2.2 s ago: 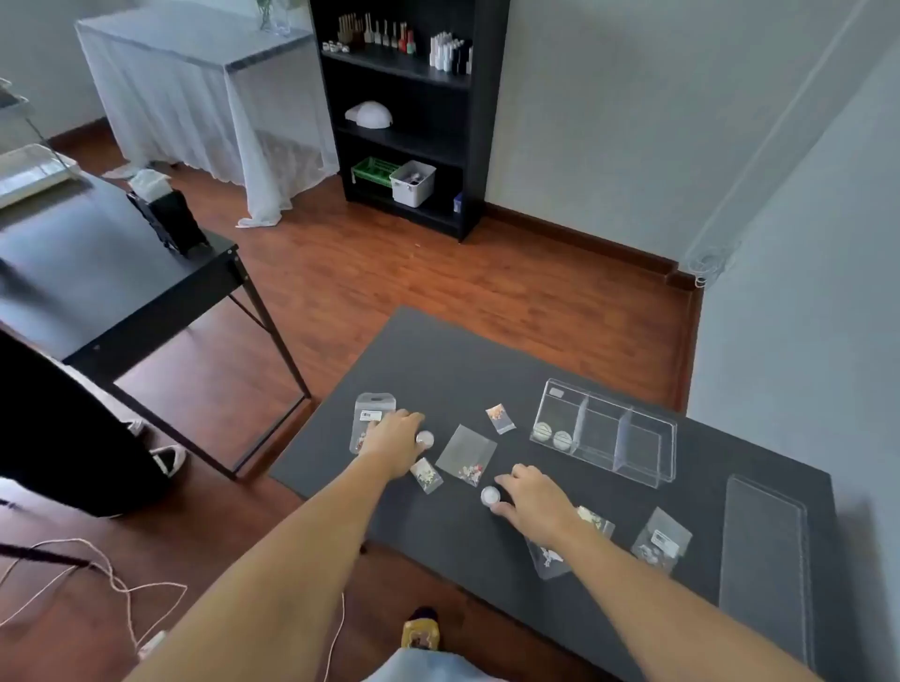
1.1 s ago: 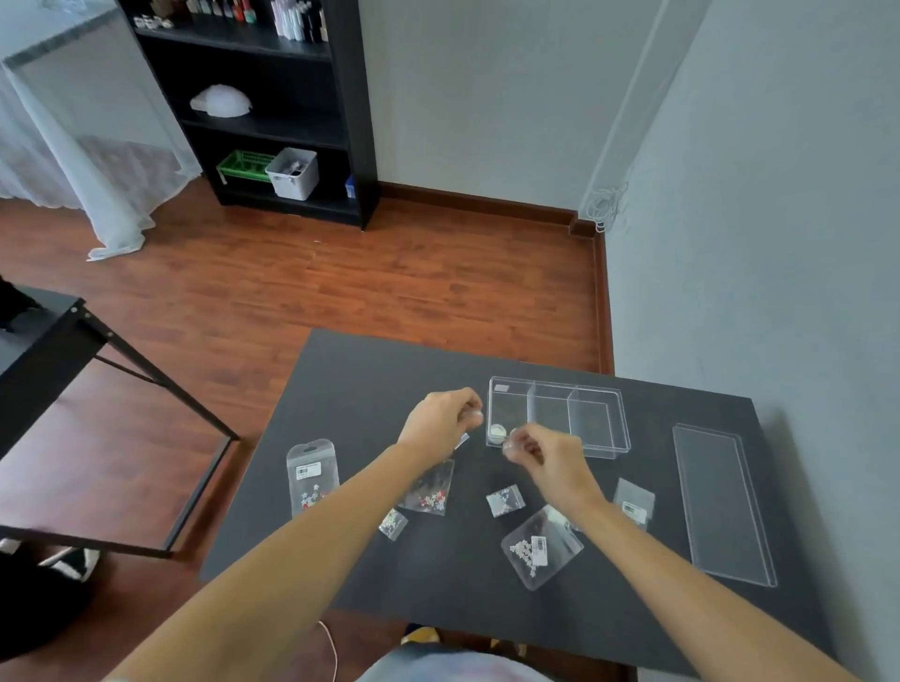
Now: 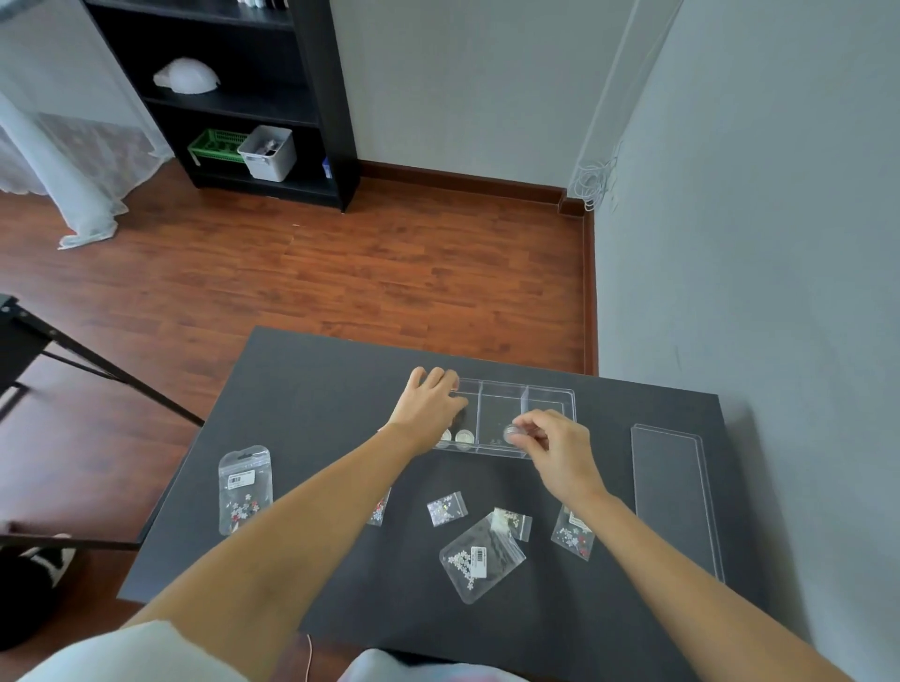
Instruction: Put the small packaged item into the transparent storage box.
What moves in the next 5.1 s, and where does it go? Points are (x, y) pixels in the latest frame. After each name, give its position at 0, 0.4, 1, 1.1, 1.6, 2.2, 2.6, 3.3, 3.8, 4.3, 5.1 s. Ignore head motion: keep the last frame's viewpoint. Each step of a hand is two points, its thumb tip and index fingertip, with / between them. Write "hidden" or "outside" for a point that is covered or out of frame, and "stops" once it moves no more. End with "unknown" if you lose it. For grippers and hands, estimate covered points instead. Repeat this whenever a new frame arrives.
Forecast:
small round white-lidded jar: (513, 433) (476, 408) (465, 421) stops
tiny packet of silver beads: (447, 508) (447, 508) (447, 508) (447, 508) (447, 508) (448, 503) (473, 467) (500, 434) stops
tiny packet of cream beads: (512, 523) (512, 523) (512, 523) (512, 523) (512, 523) (509, 520) (527, 489) (574, 469) (556, 452) (507, 431) (514, 426)
tiny packet of orange beads: (393, 437) (393, 437) (393, 437) (393, 437) (393, 437) (393, 437) (393, 437) (393, 437) (393, 437) (402, 439) (408, 409)
left hand: (443, 412)/(458, 401) (447, 431)/(437, 376) (446, 432)/(438, 378) (446, 432)/(437, 378) (445, 435)/(445, 401) (444, 512)/(449, 477) (466, 464)/(469, 470) (478, 424)/(488, 420) (493, 408)/(496, 394) (403, 445)/(408, 409) (398, 398)/(410, 391)
right hand: (512, 436)/(513, 429) (475, 406)/(476, 403) (483, 412)/(476, 415) (479, 418)/(473, 418) (529, 480)/(518, 477) (517, 532)/(524, 521) (544, 499)/(537, 499) (591, 482)/(585, 483) (570, 453)/(569, 457) (520, 412)/(513, 420) (534, 420)/(522, 411)

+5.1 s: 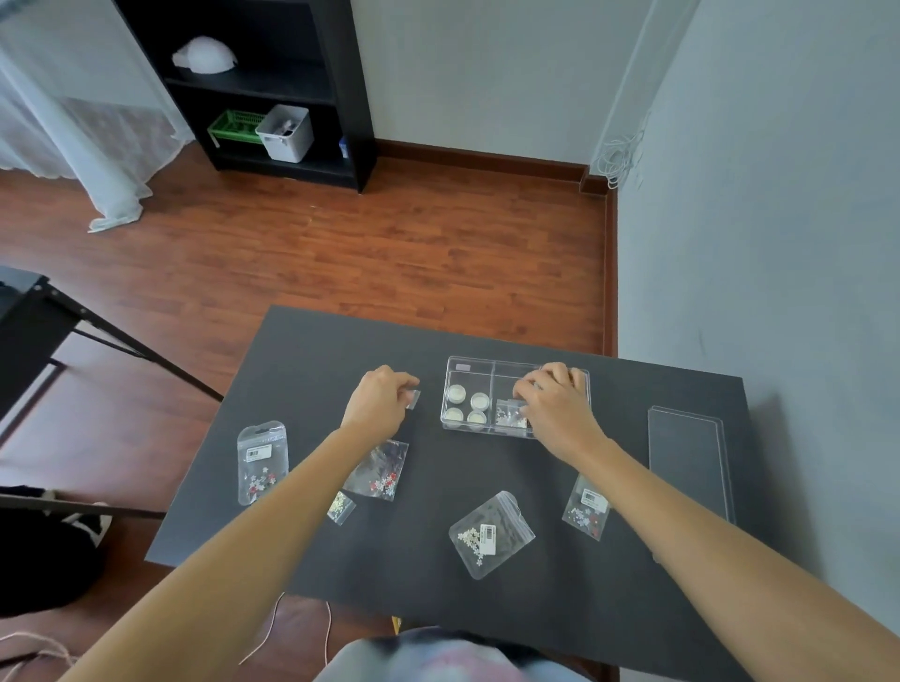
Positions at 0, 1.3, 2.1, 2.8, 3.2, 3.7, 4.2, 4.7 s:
tiny packet of orange beads: (411, 398) (506, 430) stops
small labelled bag of mixed beads: (588, 508) (591, 507) (592, 405) (547, 417) (548, 420) hidden hidden hidden
labelled pouch of white pearls: (491, 536) (491, 536) (491, 544) (483, 545) (511, 483) (555, 430) (554, 408) (547, 415)
left hand: (401, 388)/(413, 381) (490, 412)/(491, 410) (496, 553)/(499, 485) (475, 515)/(490, 501) (491, 455)/(501, 446) (532, 408)/(534, 398) (505, 429)/(483, 395) (503, 427)/(479, 393)
right hand: (535, 406)/(523, 398) (577, 521)/(592, 482) (614, 396)/(603, 395) (556, 397)/(544, 388) (550, 398)/(540, 393) (567, 410)/(568, 401) (575, 389)/(565, 381) (571, 407)/(559, 391)

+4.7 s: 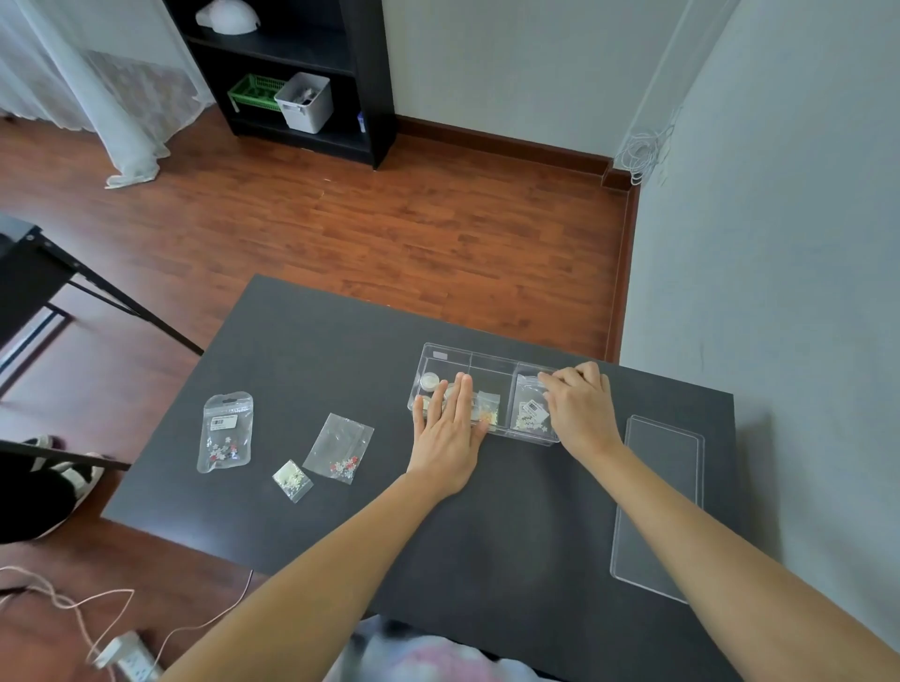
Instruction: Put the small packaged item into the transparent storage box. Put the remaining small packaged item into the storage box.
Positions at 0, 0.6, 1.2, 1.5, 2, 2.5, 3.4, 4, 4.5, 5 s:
labelled hang-tab pouch of colored gems: (225, 432) (225, 432) (224, 419) (232, 420) (248, 410) (308, 367) (542, 399) (541, 406) (538, 408) hidden
clear bag of red beads: (339, 447) (339, 447) (339, 447) (334, 448) (338, 448) (345, 452) (602, 400) (599, 403) (585, 400) (539, 405)
left hand: (481, 414)/(463, 376) (471, 414)/(457, 370) (238, 427)/(214, 395) (247, 444)/(226, 397) (232, 431)/(241, 404) (267, 375)/(300, 357) (518, 398)/(530, 380) (513, 408)/(528, 383) (516, 409)/(531, 390) (522, 402)/(532, 385)
right hand: (558, 403)/(548, 385) (548, 390)/(536, 377) (356, 420)/(354, 408) (332, 464)/(356, 414) (336, 467)/(361, 433) (361, 457)/(364, 459) (617, 416)/(622, 406) (613, 415)/(624, 404) (612, 410)/(610, 400) (555, 403)/(551, 403)

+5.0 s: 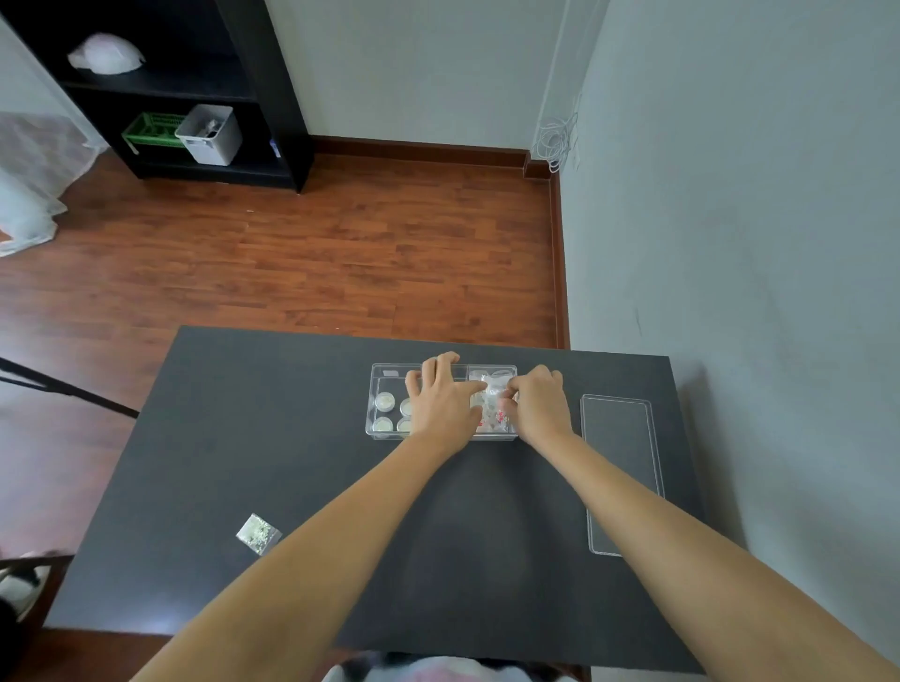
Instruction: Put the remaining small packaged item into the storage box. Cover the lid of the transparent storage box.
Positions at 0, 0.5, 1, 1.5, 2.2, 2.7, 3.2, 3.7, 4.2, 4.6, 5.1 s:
tiny packet of pale yellow beads: (259, 534) (259, 534) (263, 535) (267, 535) (367, 434) (448, 411) stops
transparent rectangular box lid: (623, 471) (623, 471) (623, 471) (623, 471) (623, 471) (623, 471) (623, 471) (625, 476) (633, 434) (547, 351) (433, 398)
left hand: (479, 404)/(486, 385) (471, 403)/(478, 383) (280, 510)/(264, 472) (267, 533)/(255, 502) (356, 430)/(363, 419) (434, 406)/(447, 407) (506, 384)/(521, 372) (571, 422)/(602, 404) (558, 368)/(590, 348) (449, 334)/(460, 315) (343, 402)/(362, 415)
right hand: (511, 398)/(507, 399) (511, 399)/(504, 385) (473, 417)/(511, 373) (472, 415)/(509, 374) (477, 415)/(509, 371) (499, 421)/(520, 382) (560, 451)/(591, 419) (573, 524)/(647, 494) (671, 493)/(655, 453) (661, 357)/(598, 364) (514, 396)/(511, 424)

